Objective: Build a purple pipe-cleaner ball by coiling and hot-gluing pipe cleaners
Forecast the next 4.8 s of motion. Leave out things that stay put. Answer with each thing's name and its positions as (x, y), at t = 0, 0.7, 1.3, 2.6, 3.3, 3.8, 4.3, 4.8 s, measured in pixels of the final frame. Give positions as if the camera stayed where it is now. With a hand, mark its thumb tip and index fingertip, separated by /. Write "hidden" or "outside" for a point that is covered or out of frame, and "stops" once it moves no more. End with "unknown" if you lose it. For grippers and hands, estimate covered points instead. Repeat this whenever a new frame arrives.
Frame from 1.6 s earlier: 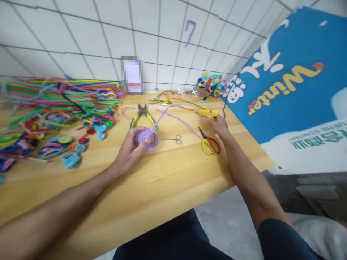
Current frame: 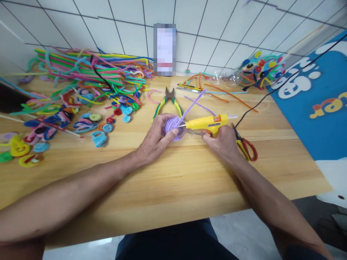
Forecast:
yellow hot glue gun: (210, 123) (207, 123) (206, 124) (207, 125) (206, 126) (207, 125) (206, 126) (262, 107)
right hand: (203, 131)/(206, 133) (200, 132)/(206, 133) (199, 131)/(203, 132) (201, 132)/(203, 132) (200, 134)/(204, 135) (201, 134)/(204, 134) (199, 135)/(202, 135) (255, 115)/(258, 112)

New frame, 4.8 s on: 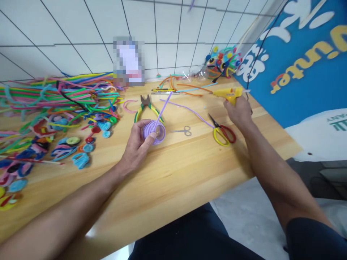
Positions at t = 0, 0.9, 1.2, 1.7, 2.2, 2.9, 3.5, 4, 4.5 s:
yellow hot glue gun: (229, 94) (228, 103) stops
left hand: (155, 134)/(150, 122) (157, 136)/(154, 124) (156, 135)/(156, 125) (157, 136)/(156, 125) (157, 137)/(156, 125) (157, 139)/(155, 126) (158, 142)/(154, 126) stops
right hand: (226, 102)/(228, 99) (157, 125)/(159, 118) (155, 127)/(163, 124) (156, 129)/(163, 127) stops

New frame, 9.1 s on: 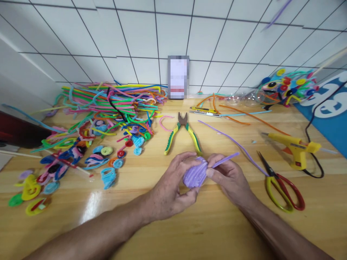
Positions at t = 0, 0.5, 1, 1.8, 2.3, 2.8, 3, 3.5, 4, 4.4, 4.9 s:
left hand: (195, 189)/(205, 162) (196, 186)/(204, 164) (194, 186)/(203, 165) (197, 186)/(197, 161) (198, 185)/(204, 163) (199, 182)/(196, 163) (201, 181)/(195, 164) (197, 179)/(192, 159) (199, 180)/(195, 161) (200, 180)/(198, 161) (198, 179)/(193, 159)
right hand: (205, 171)/(208, 169) (206, 171)/(207, 169) (204, 173)/(207, 167) (202, 175)/(207, 167) (202, 177)/(207, 168) (200, 178)/(204, 170) (200, 180)/(204, 172) (203, 178)/(206, 170) (201, 177)/(205, 170) (201, 176)/(206, 170) (212, 161)/(215, 155)

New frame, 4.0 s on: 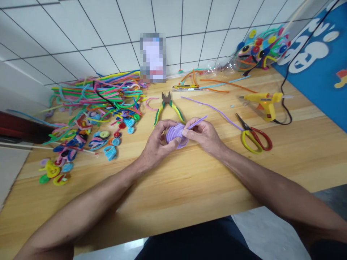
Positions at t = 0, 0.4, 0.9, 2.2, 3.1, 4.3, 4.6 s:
yellow hot glue gun: (267, 100) (267, 100) (267, 100) (267, 100) (215, 110) (208, 118) (207, 118)
left hand: (180, 139)/(176, 127) (181, 138)/(179, 126) (179, 138)/(175, 125) (178, 137)/(176, 124) (176, 134)/(172, 122) stops
right hand: (178, 133)/(185, 131) (178, 133)/(186, 131) (188, 122)/(192, 119) (267, 110)/(278, 108) (201, 122)/(212, 125) (203, 126)/(206, 128) (202, 126)/(206, 129)

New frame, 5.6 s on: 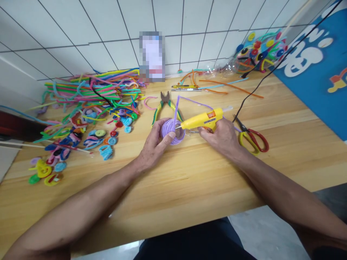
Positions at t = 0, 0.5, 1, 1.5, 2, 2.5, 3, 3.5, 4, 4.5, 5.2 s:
yellow hot glue gun: (205, 120) (205, 120) (205, 121) (206, 121) (205, 120) (209, 119) (207, 121) (216, 127) (209, 120) (207, 122) (206, 122)
left hand: (174, 133)/(171, 121) (175, 133)/(171, 121) (174, 133)/(171, 121) (174, 133)/(171, 121) (174, 133)/(171, 121) (174, 134)/(171, 121) (175, 134)/(172, 121) (174, 144)/(170, 123) (174, 134)/(171, 121) stops
right hand: (203, 128)/(205, 129) (203, 128)/(204, 129) (203, 129)/(203, 128) (203, 128)/(204, 129) (203, 128)/(205, 129) (203, 127)/(210, 132) (202, 128)/(208, 132) (206, 133)/(207, 132) (201, 128)/(210, 134) (202, 129)/(207, 132) (203, 130)/(205, 131)

